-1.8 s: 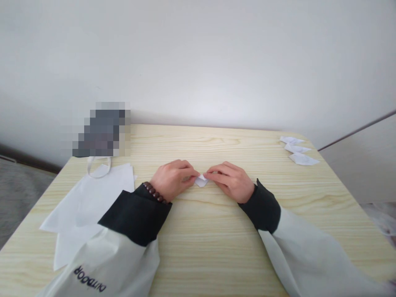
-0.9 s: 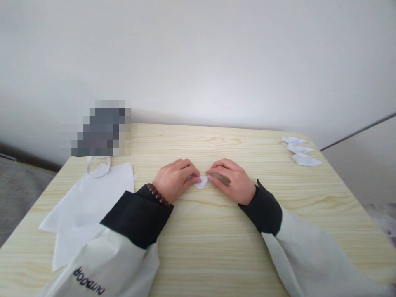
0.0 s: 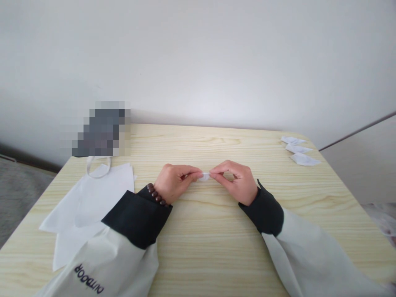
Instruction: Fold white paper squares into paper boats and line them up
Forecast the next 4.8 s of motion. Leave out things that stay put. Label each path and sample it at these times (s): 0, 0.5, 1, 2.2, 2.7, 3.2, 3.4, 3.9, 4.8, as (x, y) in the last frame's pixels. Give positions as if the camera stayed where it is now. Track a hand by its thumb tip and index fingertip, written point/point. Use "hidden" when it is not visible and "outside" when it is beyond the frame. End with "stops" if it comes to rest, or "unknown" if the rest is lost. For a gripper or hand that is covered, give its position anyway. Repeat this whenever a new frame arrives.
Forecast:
white paper boat: (205, 177) (201, 175) (202, 179) (202, 166) (200, 168) (200, 171) (200, 170) (199, 169) (197, 168)
left hand: (202, 174)/(202, 175) (205, 178)/(201, 177) (203, 176)/(205, 182) (202, 163)/(202, 164) (202, 167)/(205, 160) (198, 171)/(203, 163) (197, 170)/(196, 157) (195, 169)/(195, 166) (202, 176)/(196, 157)
right hand: (213, 174)/(211, 176) (210, 176)/(210, 173) (211, 175)/(211, 178) (213, 170)/(211, 173) (204, 172)/(206, 174) (203, 173)/(203, 170) (204, 172)/(204, 174) (205, 170)/(206, 171) (207, 172)/(201, 171)

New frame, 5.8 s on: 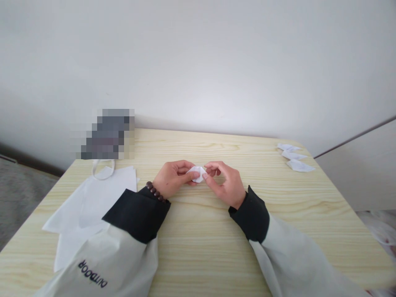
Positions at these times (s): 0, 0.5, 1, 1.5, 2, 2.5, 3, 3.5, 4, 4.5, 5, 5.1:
white paper boat: (198, 173) (198, 171) (199, 176) (198, 177) (202, 178) (202, 181) (201, 170) stops
left hand: (202, 174)/(198, 172) (205, 179)/(202, 173) (206, 184)/(205, 184) (206, 186)/(204, 190) (203, 173)/(202, 174) (202, 173)/(199, 175) (195, 161)/(192, 163) (204, 181)/(201, 174) (200, 169)/(194, 170) (201, 172)/(196, 171) (200, 170)/(193, 168) (200, 170)/(192, 169)
right hand: (206, 176)/(204, 171) (208, 173)/(209, 179) (207, 175)/(206, 180) (205, 176)/(206, 181) (208, 174)/(210, 180) (206, 174)/(207, 179) (214, 167)/(213, 169) (215, 166)/(213, 169) (217, 166)/(216, 167) (207, 174)/(209, 174) (208, 172)/(208, 171) (208, 172)/(209, 170)

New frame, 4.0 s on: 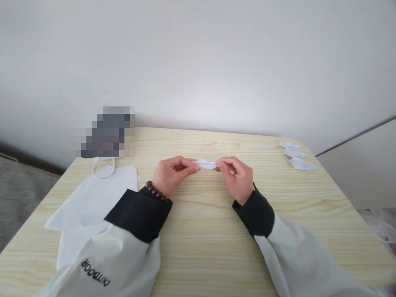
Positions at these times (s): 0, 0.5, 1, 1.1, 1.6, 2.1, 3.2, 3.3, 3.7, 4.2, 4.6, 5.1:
white paper boat: (206, 165) (206, 167) (204, 167) (203, 167) (203, 168) (202, 172) (206, 171) (206, 170) (205, 173) (204, 173) (204, 177) (204, 172)
left hand: (202, 168)/(196, 169) (202, 171)/(197, 169) (201, 168)/(194, 167) (201, 168)/(194, 167) (201, 168)/(199, 164) (203, 176)/(199, 173) (201, 173)/(200, 169) (200, 170)/(198, 168) (201, 169)/(200, 171) (201, 175)/(203, 174) (200, 178)/(203, 178) (195, 171)/(196, 173)
right hand: (219, 164)/(217, 165) (208, 173)/(211, 172) (210, 170)/(210, 170) (209, 171)/(211, 169) (210, 171)/(214, 169) (208, 173)/(211, 168) (214, 167)/(209, 166) (212, 173)/(209, 166) (213, 174)/(207, 173) (209, 176)/(205, 175) (208, 179)/(205, 181) (216, 173)/(212, 176)

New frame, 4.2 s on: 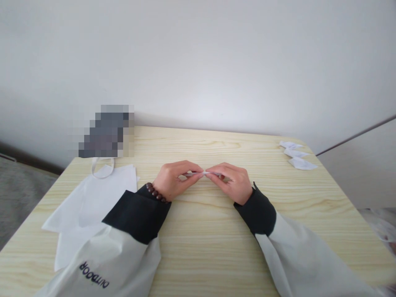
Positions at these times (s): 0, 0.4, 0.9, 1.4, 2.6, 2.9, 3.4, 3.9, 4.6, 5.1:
left hand: (202, 175)/(204, 174) (200, 178)/(204, 178) (195, 171)/(196, 172) (198, 174)/(201, 175) (197, 170)/(198, 172) (197, 167)/(197, 166) (199, 171)/(200, 166) (200, 177)/(203, 175) (197, 176)/(199, 176) (198, 177)/(202, 178)
right hand: (209, 176)/(205, 175) (209, 179)/(206, 181) (217, 173)/(213, 175) (213, 176)/(210, 178) (217, 174)/(205, 171) (215, 177)/(207, 169) (215, 174)/(210, 168) (215, 178)/(209, 167) (214, 176)/(211, 173) (213, 176)/(210, 177)

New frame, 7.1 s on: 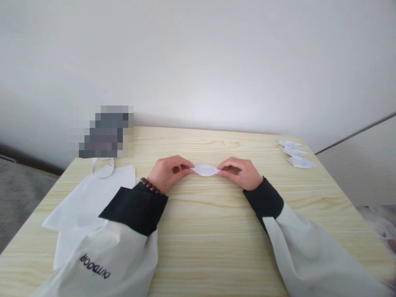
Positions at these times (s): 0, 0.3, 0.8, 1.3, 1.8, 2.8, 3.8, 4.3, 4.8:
left hand: (194, 170)/(193, 168) (195, 172)/(197, 171) (195, 173)/(195, 174) (196, 171)/(197, 175) (197, 175)/(197, 169) (202, 181)/(202, 175) (200, 178)/(200, 173) (195, 167)/(193, 168) (197, 165)/(193, 160)
right hand: (218, 174)/(218, 171) (216, 173)/(216, 171) (214, 174)/(215, 175) (212, 173)/(213, 175) (214, 176)/(213, 171) (207, 181)/(205, 176) (214, 177)/(214, 172) (220, 167)/(218, 170) (221, 163)/(219, 164)

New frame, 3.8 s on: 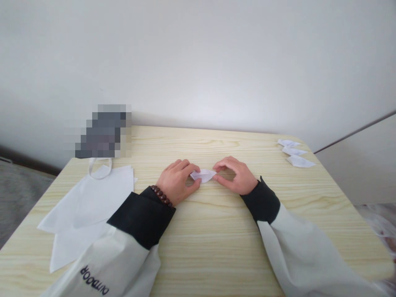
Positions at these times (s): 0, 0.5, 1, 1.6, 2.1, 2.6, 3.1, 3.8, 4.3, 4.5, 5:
white paper boat: (204, 175) (205, 169) (207, 166) (279, 176) (319, 178) (322, 178) (343, 189) stops
white paper square: (104, 195) (104, 195) (104, 195) (104, 195) (104, 195) (104, 195) (104, 195) (104, 195) (98, 196) (98, 196) (172, 174)
left hand: (199, 179)/(199, 173) (193, 168)/(192, 168) (196, 166)/(192, 160) (203, 178)/(203, 163) (203, 177)/(203, 163) unknown
right hand: (213, 177)/(214, 172) (219, 167)/(217, 170) (220, 163)/(218, 164) (281, 168)/(277, 165) (322, 176)/(320, 174) (320, 175)/(320, 171) (296, 175)/(295, 168) (210, 172)/(204, 167) (210, 174)/(205, 169) (210, 174)/(205, 169) (208, 171)/(206, 162)

